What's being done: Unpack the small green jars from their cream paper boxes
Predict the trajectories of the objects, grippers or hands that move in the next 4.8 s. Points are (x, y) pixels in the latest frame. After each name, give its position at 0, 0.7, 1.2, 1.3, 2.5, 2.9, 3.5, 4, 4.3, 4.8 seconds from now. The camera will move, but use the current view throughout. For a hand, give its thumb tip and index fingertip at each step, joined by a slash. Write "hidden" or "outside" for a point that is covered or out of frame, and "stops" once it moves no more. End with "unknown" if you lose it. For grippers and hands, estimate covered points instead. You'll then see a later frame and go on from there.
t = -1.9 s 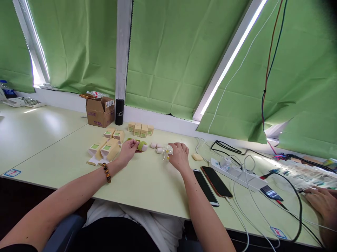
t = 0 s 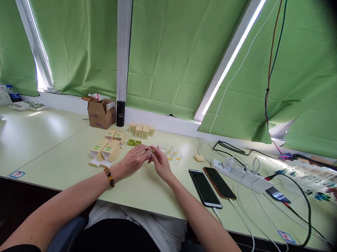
small green jar base: hidden hidden (144, 144) (143, 143) hidden hidden (151, 152) (152, 152) (147, 160) (146, 162)
pale pink rounded insert: (150, 153) (150, 154) hidden hidden (149, 155) (149, 154) (148, 152) (143, 145) stops
left hand: (149, 156)/(153, 151) (149, 157)/(155, 149) (144, 144)/(145, 141) (142, 141)/(144, 141) (147, 155)/(154, 151) (147, 155)/(153, 151) (147, 155)/(152, 149) (143, 146)/(145, 141) (140, 141)/(142, 137) (140, 141)/(143, 138)
right hand: (151, 153)/(149, 147) (152, 153)/(147, 147) (162, 149)/(161, 142) (164, 148)/(163, 142) (152, 152)/(146, 151) (153, 151)/(146, 149) (149, 158)/(149, 147) (153, 158)/(152, 149) (152, 165)/(146, 157) (149, 168)/(145, 156)

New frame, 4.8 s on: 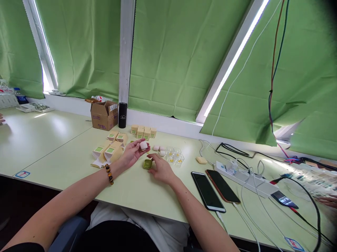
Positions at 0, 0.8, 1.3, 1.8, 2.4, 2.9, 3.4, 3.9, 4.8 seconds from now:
pale pink rounded insert: (144, 146) (150, 155) (158, 149) (158, 150) (155, 150) stops
left hand: (141, 143)/(145, 140) (152, 153)/(155, 153) (148, 148)/(150, 148) (144, 147)/(146, 146) stops
right hand: (151, 170)/(147, 158) (152, 160)/(151, 152) (159, 152)/(161, 147) (159, 151)/(158, 147) (158, 153)/(156, 150) (157, 154)/(156, 150) (166, 152)/(165, 152) (167, 156)/(167, 158) (166, 158)/(164, 158)

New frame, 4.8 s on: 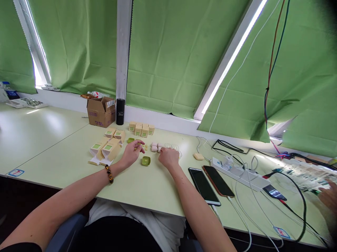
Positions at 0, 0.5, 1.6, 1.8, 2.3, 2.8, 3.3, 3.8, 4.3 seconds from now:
small green jar base: (145, 161) (146, 160) (150, 147) (150, 147) (150, 147) (149, 147) stops
left hand: (142, 146)/(144, 145) (144, 165)/(148, 157) (146, 144)/(150, 145) (146, 144)/(149, 145) (145, 149)/(147, 141) (143, 147)/(147, 145) (145, 149)/(148, 148) (144, 146)/(146, 148) (143, 147)/(144, 152)
right hand: (164, 154)/(162, 155) (159, 150)/(159, 152) (149, 151)/(152, 142) (148, 152)/(151, 142) (147, 151)/(150, 143) (147, 152)/(149, 142) (147, 151)/(150, 143) (146, 152)/(149, 143) (146, 154)/(147, 144)

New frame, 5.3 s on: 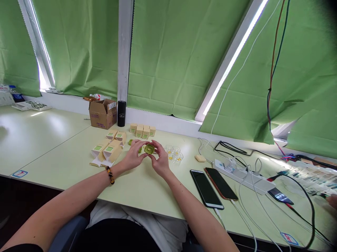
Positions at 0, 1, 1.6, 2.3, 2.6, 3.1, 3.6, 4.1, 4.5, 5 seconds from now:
small green jar base: (149, 149) (148, 151) (148, 151) (148, 151) (148, 150) (148, 150) (147, 149) (143, 145) (140, 140) (139, 140)
left hand: (148, 153)/(150, 143) (146, 151)/(149, 146) (147, 152)/(150, 147) (146, 151)/(149, 146) (146, 151)/(149, 146) (146, 151)/(149, 146) (145, 150)/(148, 145) (142, 148)/(144, 140) (139, 143)/(138, 136) (140, 143)/(138, 135)
right hand: (149, 154)/(152, 141) (152, 151)/(149, 151) (152, 151)/(150, 155) (152, 151)/(149, 154) (151, 151)/(150, 154) (151, 152)/(149, 154) (151, 152)/(149, 154) (152, 151)/(149, 153) (150, 148)/(149, 150) (147, 148)/(145, 150)

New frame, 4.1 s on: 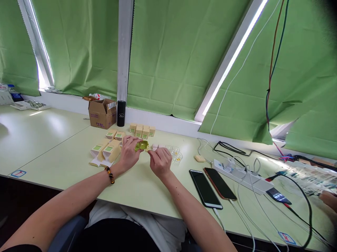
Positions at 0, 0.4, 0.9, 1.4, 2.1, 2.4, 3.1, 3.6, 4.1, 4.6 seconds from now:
small green jar base: (143, 145) (139, 140) (138, 140) (142, 140) (138, 138) (137, 138) (132, 143) stops
left hand: (141, 147)/(143, 140) (138, 143)/(138, 136) (139, 143)/(137, 135) (140, 139)/(140, 140) (136, 139)/(136, 140) (137, 137)/(138, 139) (125, 146)/(126, 148) (125, 147)/(126, 149) (125, 146)/(126, 147) (131, 134)/(134, 137)
right hand: (151, 151)/(149, 153) (150, 148)/(148, 150) (146, 148)/(144, 150) (146, 162)/(144, 161) (144, 165)/(142, 163) stops

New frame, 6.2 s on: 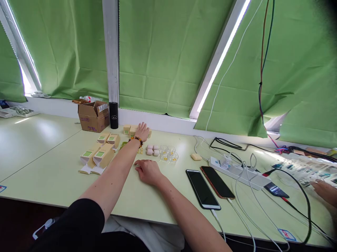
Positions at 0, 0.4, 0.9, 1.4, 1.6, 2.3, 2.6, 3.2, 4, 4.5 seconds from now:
cream paper box with green label: (148, 134) (150, 135) (144, 144) (138, 157) (137, 156) (138, 157) (137, 160) (138, 162) (137, 160) (140, 161)
left hand: (146, 136)/(148, 131) (152, 135)/(153, 129) (143, 136)/(140, 132) (136, 149)/(135, 147) (134, 149)/(135, 146) (137, 153)/(136, 148) (139, 161)/(137, 150) (141, 171)/(139, 151) (136, 164)/(142, 156) (135, 162)/(141, 158)
right hand: (139, 169)/(136, 165) (139, 169)/(136, 166) (144, 161)/(142, 156) (139, 165)/(144, 149) (139, 165)/(144, 149) (136, 165)/(142, 148) (137, 167)/(140, 148) (148, 155)/(147, 149) (143, 163)/(142, 148) (143, 164)/(142, 148)

